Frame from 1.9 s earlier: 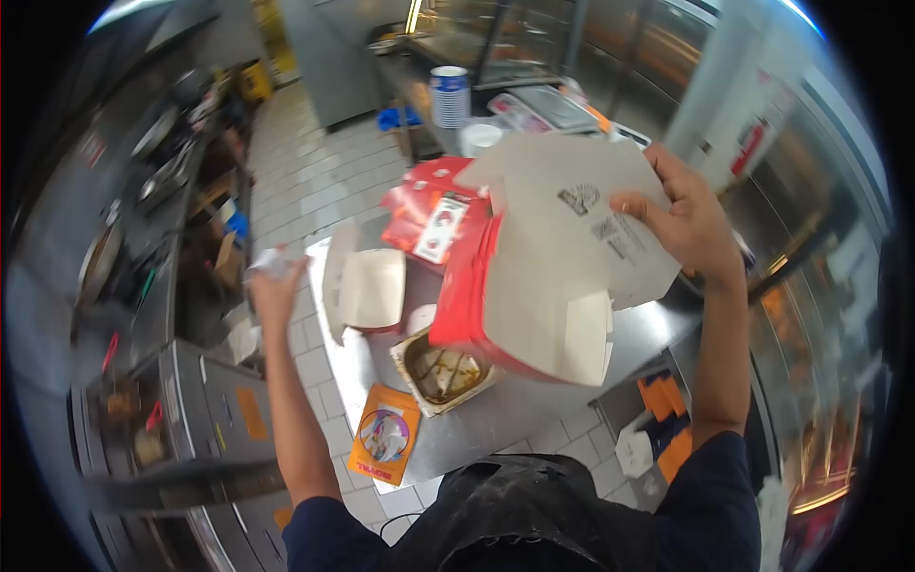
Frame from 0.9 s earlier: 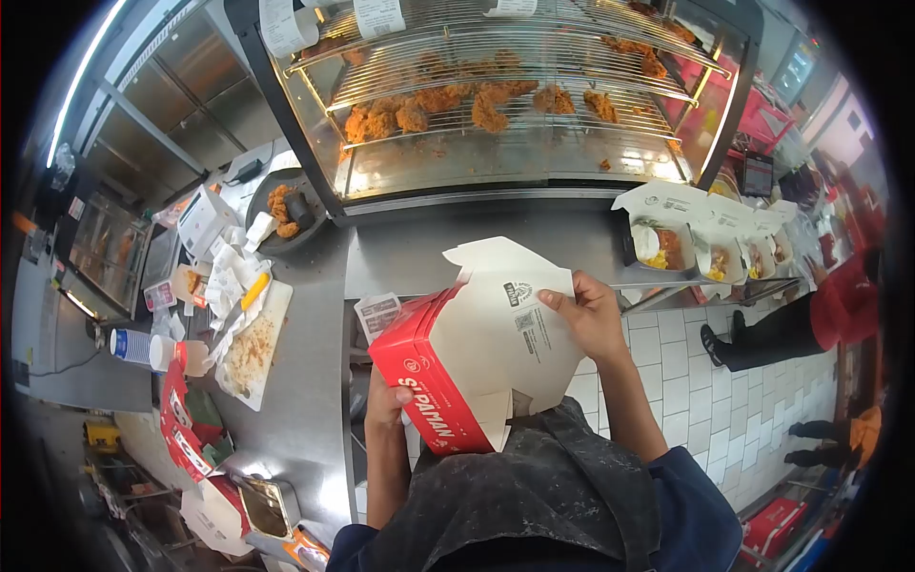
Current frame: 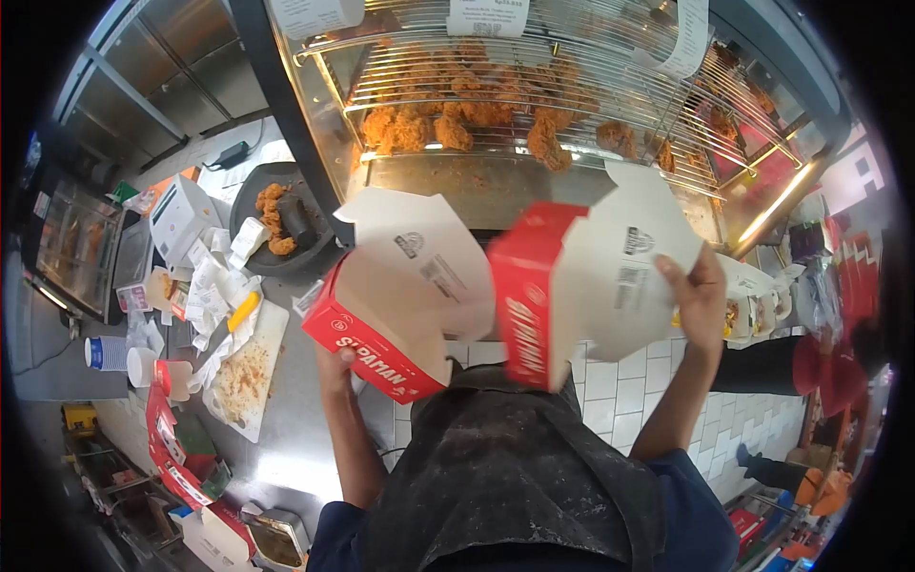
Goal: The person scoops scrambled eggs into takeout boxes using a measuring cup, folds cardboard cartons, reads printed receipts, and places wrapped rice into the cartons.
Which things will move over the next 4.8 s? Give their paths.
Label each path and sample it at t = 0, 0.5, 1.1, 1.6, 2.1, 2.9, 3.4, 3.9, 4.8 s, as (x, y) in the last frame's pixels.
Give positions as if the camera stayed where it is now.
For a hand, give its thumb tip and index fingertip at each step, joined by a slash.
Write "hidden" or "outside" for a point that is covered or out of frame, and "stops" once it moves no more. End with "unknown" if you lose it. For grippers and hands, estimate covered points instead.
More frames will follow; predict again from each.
red and white takeout carton: (586, 286) (631, 295) stops
red and white takeout carton: (400, 300) (455, 307) (413, 310) (512, 286) (518, 270) stops
printed paper receipt: (309, 300) (365, 291) (305, 338) (327, 348) (317, 367) (285, 395) (123, 333) (129, 304) (244, 336)
left hand: (346, 351)/(342, 304) (421, 353)/(391, 294) (378, 376)/(345, 327) (357, 343)/(329, 325) (313, 353)/(317, 332) (245, 380)/(242, 352) (134, 334)/(128, 340) (130, 309)/(129, 309) (265, 352)/(264, 330)
right hand: (657, 253)/(663, 248) (577, 261)/(583, 220) (511, 254)/(517, 251) (513, 250)/(510, 244) (373, 387)/(374, 362) (417, 414)/(420, 410) (375, 380)/(384, 373) (293, 357)/(306, 357) (314, 342)/(305, 324)

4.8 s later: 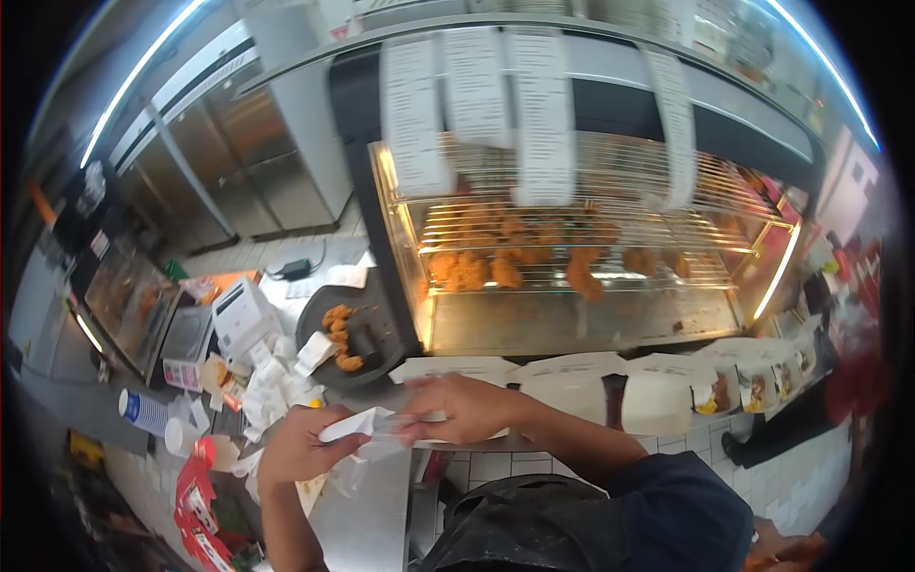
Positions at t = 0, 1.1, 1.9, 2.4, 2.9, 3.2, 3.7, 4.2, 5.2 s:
printed paper receipt: (347, 429) (593, 421) (626, 387) (664, 385) (641, 401) (634, 414) (644, 412) (658, 416) (604, 419)
left hand: (366, 444)/(365, 427) (614, 416)/(604, 419) (640, 406)/(624, 395) (678, 408)/(668, 391) (665, 416)/(657, 413) (660, 424)/(649, 426) (654, 425)/(647, 423) (660, 434)/(655, 433) (585, 374)/(626, 379)
right hand: (412, 438)/(401, 425) (616, 427)/(621, 423) (669, 410)/(673, 408) (707, 403)/(709, 406) (687, 427)/(702, 412) (674, 438)/(675, 433) (694, 427)/(699, 425) (627, 479)/(619, 456) (708, 368)/(667, 339)

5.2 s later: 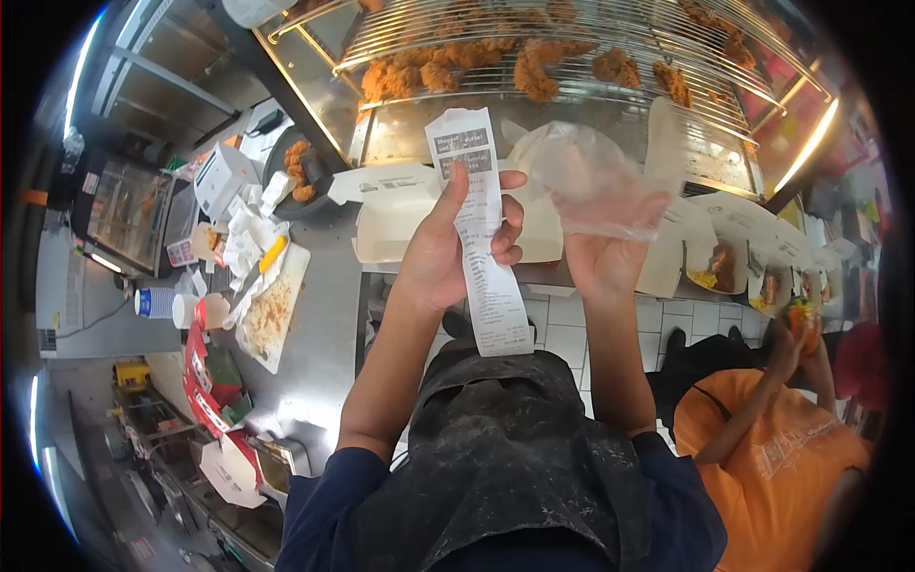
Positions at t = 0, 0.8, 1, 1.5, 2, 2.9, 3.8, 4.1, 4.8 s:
printed paper receipt: (480, 229) (368, 283) (357, 326) (393, 385) (426, 360) (424, 357) (414, 351) (419, 345) (432, 283)
white wrapped rice portion: hidden hidden hidden hidden hidden hidden hidden (400, 315) (462, 287)
left hand: (447, 163)/(519, 177) (371, 304)/(361, 283) (354, 342)/(353, 329) (392, 400)/(398, 391) (416, 341)/(426, 337) (394, 333)/(401, 328) (393, 329)/(396, 325) (394, 320)/(394, 315) (456, 277)/(457, 260)
right hand: (671, 195)/(609, 141) (372, 228)/(343, 203) (360, 255)/(335, 238) (375, 309)/(366, 312) (384, 276)/(384, 273) (391, 251)/(392, 242) (384, 267)/(380, 252) (388, 312)/(397, 288) (629, 231)/(642, 231)

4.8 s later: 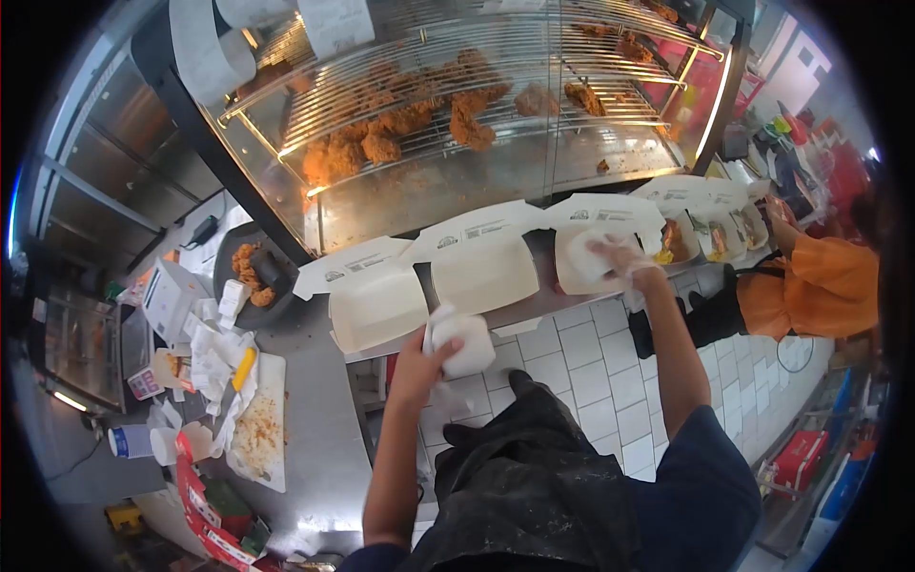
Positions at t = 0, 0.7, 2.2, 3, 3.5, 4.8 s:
printed paper receipt: (435, 350) (392, 321) (279, 503) (302, 497) (260, 466) (301, 382)
white wrapped rice portion: (465, 345) (465, 275) hidden hidden hidden (445, 284)
left hand: (458, 336)/(449, 322) (371, 284)/(383, 258) (269, 500)/(271, 485) (296, 501)/(295, 485) (248, 467)/(254, 445) (274, 381)/(280, 336)
right hand: (593, 242)/(600, 238) (473, 276)/(479, 259) (411, 398)/(410, 390) (422, 384)/(421, 375) (389, 384)/(394, 379) (347, 341)/(347, 333)

